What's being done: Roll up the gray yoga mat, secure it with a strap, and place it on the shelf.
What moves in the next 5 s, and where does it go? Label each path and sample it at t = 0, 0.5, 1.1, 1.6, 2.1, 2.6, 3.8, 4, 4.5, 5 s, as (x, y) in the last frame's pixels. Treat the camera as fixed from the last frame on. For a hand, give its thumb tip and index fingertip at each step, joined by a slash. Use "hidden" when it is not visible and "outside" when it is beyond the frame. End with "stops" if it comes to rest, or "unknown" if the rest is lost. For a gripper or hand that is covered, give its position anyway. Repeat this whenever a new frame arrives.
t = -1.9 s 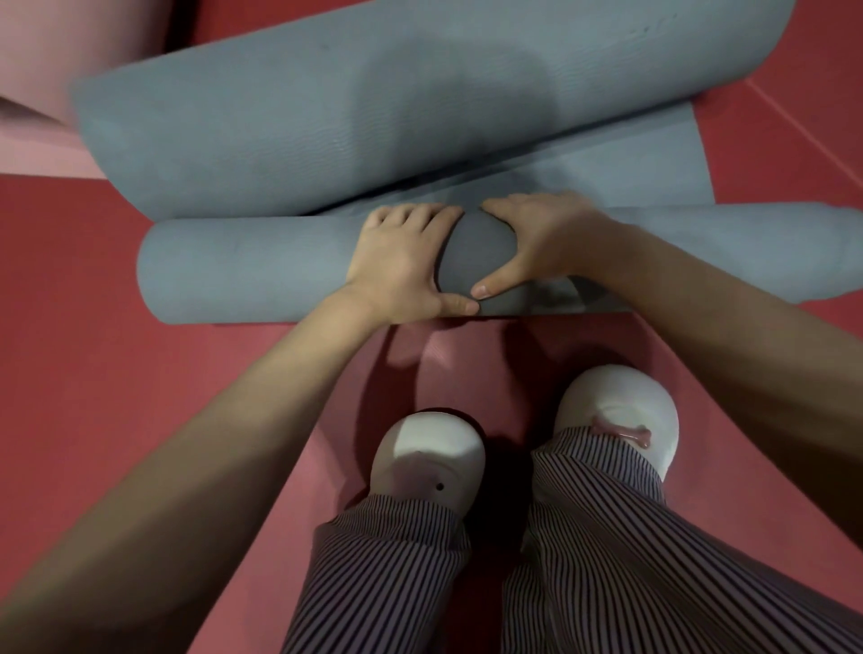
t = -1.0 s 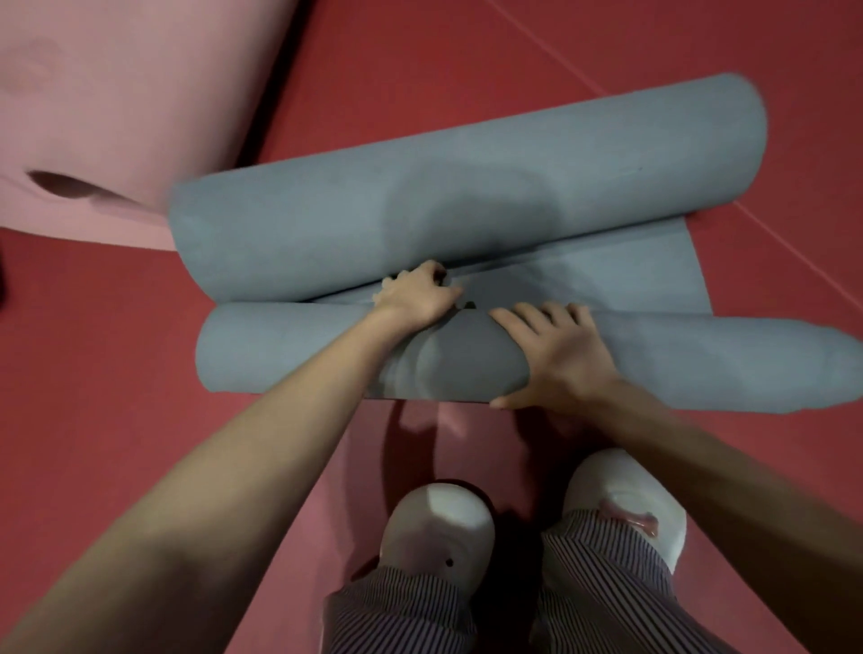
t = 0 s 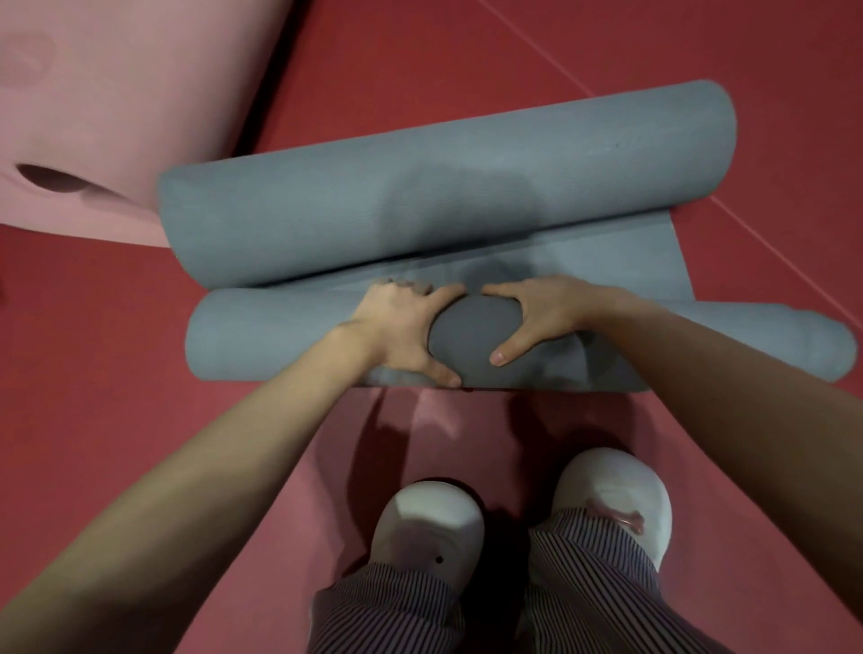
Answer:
gray yoga mat: (475, 303) (477, 346) (467, 334) (466, 331) (463, 313) (464, 298) (462, 329) (456, 322) (458, 364) (456, 333)
left hand: (463, 383)/(464, 290) (471, 408)/(475, 347) (469, 410)/(464, 314) (472, 382)/(444, 285) (469, 342)/(443, 252) (453, 366)/(457, 269) (454, 350)/(438, 293) (458, 383)/(438, 300) (444, 424)/(453, 339) (445, 347)/(444, 283)
right hand: (488, 360)/(476, 288) (495, 375)/(481, 309) (466, 384)/(465, 315) (461, 370)/(467, 323) (459, 378)/(494, 313) (462, 349)/(468, 276) (465, 384)/(465, 308) (455, 358)/(461, 304) (454, 375)/(470, 347) (447, 359)/(468, 267)

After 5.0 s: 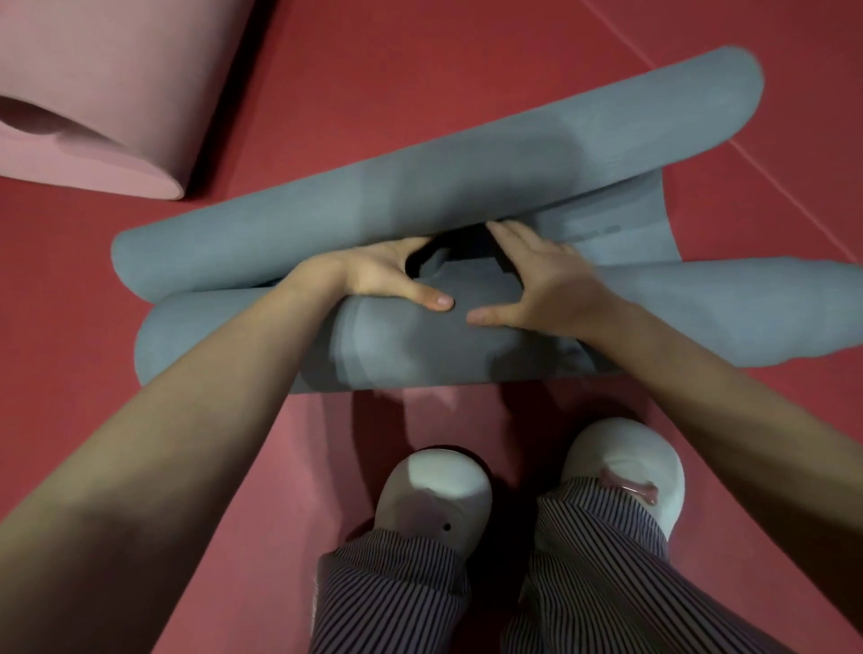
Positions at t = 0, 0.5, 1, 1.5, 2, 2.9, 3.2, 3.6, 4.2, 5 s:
gray yoga mat: (469, 297) (465, 277) (460, 264) (465, 253) (464, 228) (465, 296) (458, 286) (452, 263) (448, 275) (446, 247)
left hand: (458, 310)/(456, 243) (467, 301)/(438, 247) (455, 321)/(451, 232) (455, 323)/(450, 206) (458, 259)/(433, 179) (458, 353)/(450, 264) (455, 311)/(444, 243) (445, 319)/(421, 215) (444, 307)/(428, 253) (435, 296)/(433, 196)
right hand: (460, 323)/(483, 225) (463, 316)/(461, 237) (464, 316)/(473, 227) (464, 295)/(472, 201) (474, 296)/(489, 180) (482, 326)/(472, 252) (473, 351)/(469, 241) (455, 283)/(453, 207) (458, 292)/(447, 219) (463, 295)/(457, 182)

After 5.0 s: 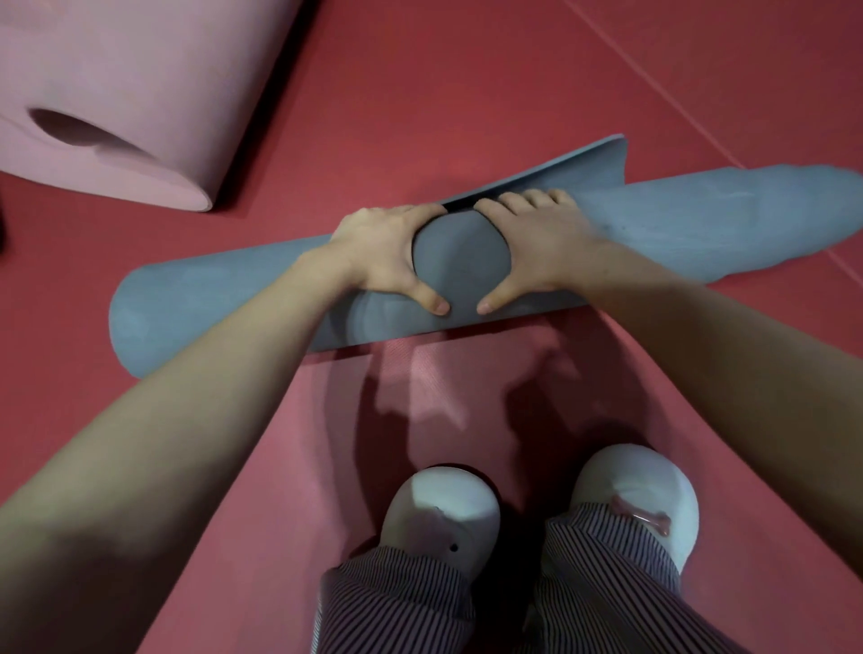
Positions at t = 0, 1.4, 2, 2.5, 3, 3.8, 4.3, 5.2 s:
gray yoga mat: (462, 267) (463, 305) (477, 295) (526, 265) hidden hidden hidden hidden
left hand: (451, 314)/(452, 217) (507, 316)/(493, 226) (519, 270)/(499, 242) (561, 243)/(543, 180) unknown
right hand: (477, 315)/(475, 205) (469, 267)/(488, 228) (547, 258)/(539, 294) (600, 202)/(600, 216) unknown

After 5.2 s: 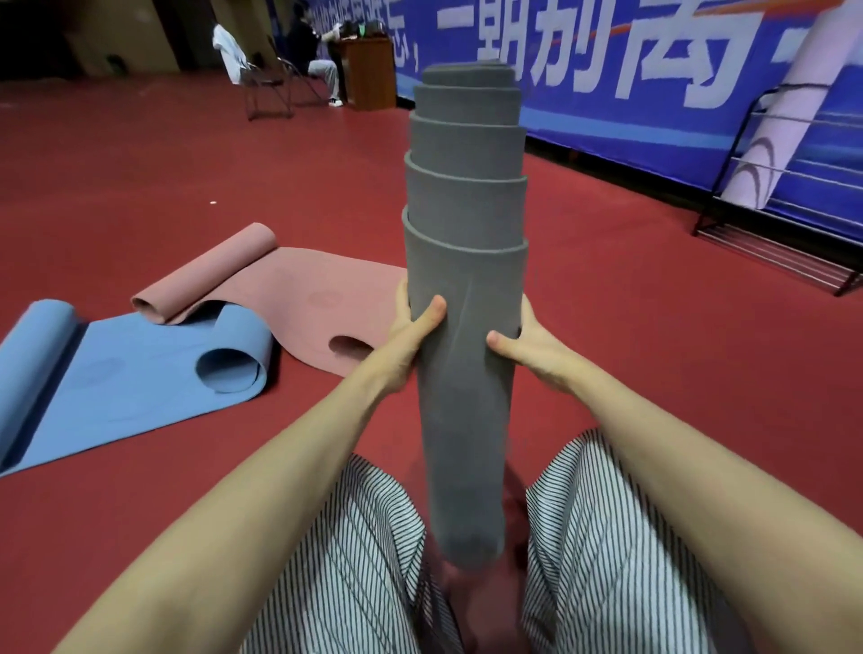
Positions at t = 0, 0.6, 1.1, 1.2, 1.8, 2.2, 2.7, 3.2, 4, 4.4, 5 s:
gray yoga mat: (465, 337) (471, 334) (478, 293) (490, 295) (500, 372) (497, 400) (505, 403) (512, 410) (520, 438) (491, 443) (458, 459)
left hand: (467, 295)/(437, 277) (440, 240)/(432, 258) (422, 151)/(444, 189) (382, 175)/(426, 202) (462, 234)/(469, 252) (485, 213)/(510, 256) (503, 241)/(498, 258) (506, 258)/(503, 265) (500, 301)/(490, 300) (470, 304)/(455, 299) (395, 277)/(402, 310)
right hand: (480, 335)/(497, 288) (531, 253)/(487, 252) (537, 170)/(493, 206) (570, 173)/(508, 215) (564, 238)/(520, 262) (511, 214)/(494, 241) (530, 228)/(524, 211) (540, 253)/(534, 245) (519, 293)/(510, 252) (483, 300)/(478, 262) (356, 253)/(353, 226)

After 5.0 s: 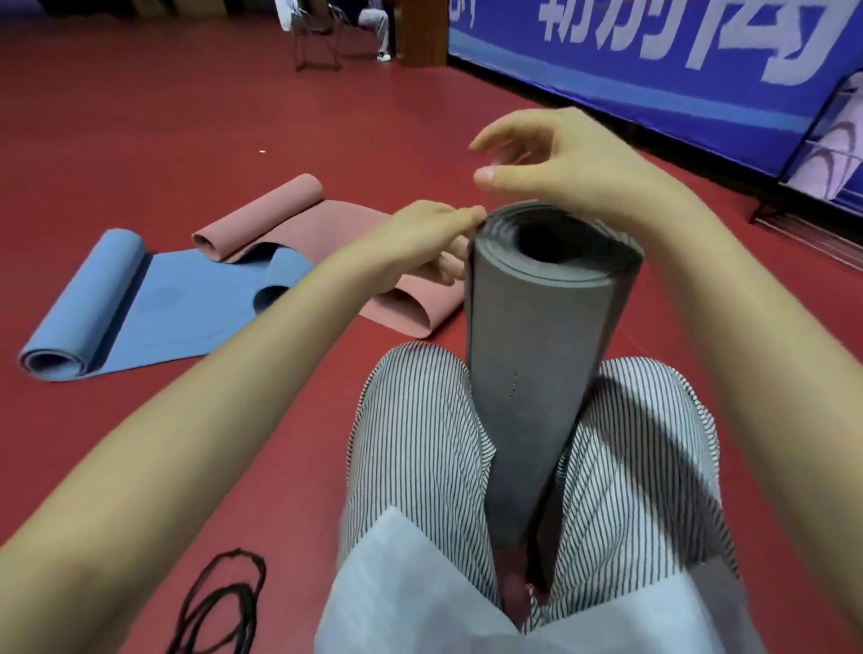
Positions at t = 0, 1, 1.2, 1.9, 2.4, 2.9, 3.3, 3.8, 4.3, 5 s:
black elastic loop strap: (220, 620) (197, 637) outside (213, 540) (233, 408) (321, 324) (469, 298) (553, 262) (563, 275) (571, 284)
black elastic loop strap: (213, 634) (196, 650) outside (239, 592) stops
left hand: (483, 207)/(481, 241) (253, 625)/(234, 609) (271, 652)/(266, 644) (234, 487)/(236, 504) (254, 344)/(262, 347) (365, 205)/(362, 203) (466, 190)/(492, 205) (482, 200)/(530, 175) (483, 214)/(521, 226) (507, 206)/(523, 218)
right hand: (467, 174)/(462, 153) (213, 564)/(234, 556) (240, 578)/(261, 569) (247, 502)/(253, 502) (259, 334)/(283, 346) (382, 194)/(374, 225) (521, 179)/(503, 159) (550, 211)/(564, 208) (545, 208)/(568, 228) (606, 176)/(586, 204)

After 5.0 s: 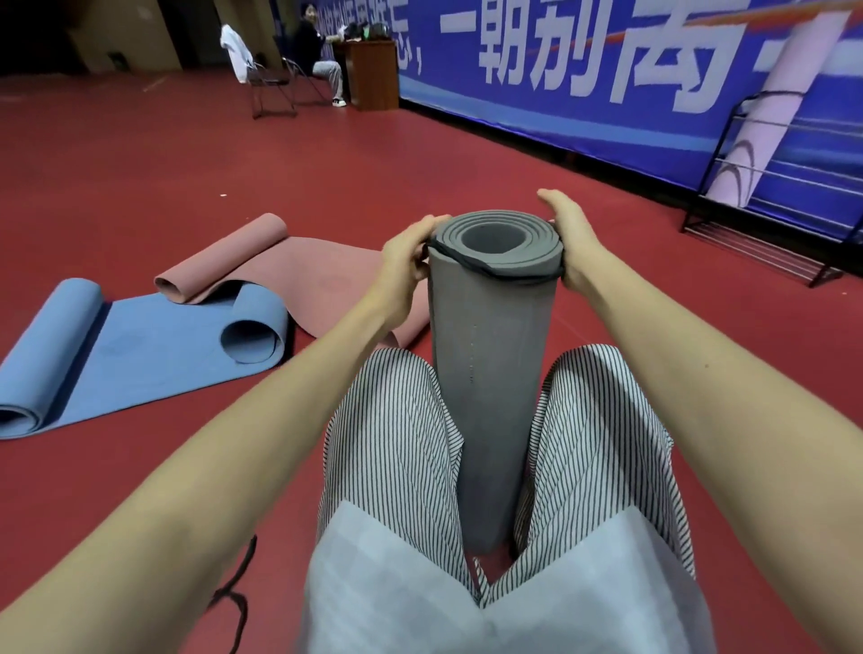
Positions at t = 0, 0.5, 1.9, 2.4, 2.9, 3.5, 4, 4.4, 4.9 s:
gray yoga mat: (488, 371) (488, 371) (488, 371) (513, 361) (507, 357) stops
black elastic loop strap: (492, 270) (495, 253) (508, 298) (521, 316) (509, 309) (500, 337) (510, 355) (505, 339) (504, 343)
left hand: (444, 218)/(461, 228) (463, 213)/(440, 239) (463, 271)/(467, 300) (479, 312)/(479, 333) (462, 303)/(466, 300) (440, 334)/(447, 323) (461, 338)/(458, 347) (473, 350)/(450, 355) (485, 352)/(451, 355)
right hand: (526, 189)/(515, 215) (568, 182)/(526, 217) (545, 294)/(550, 284) (544, 310)/(558, 298) (538, 311)/(546, 304) (520, 352)/(527, 331) (535, 362)/(540, 347) (548, 338)/(555, 322) (546, 351)/(546, 346)

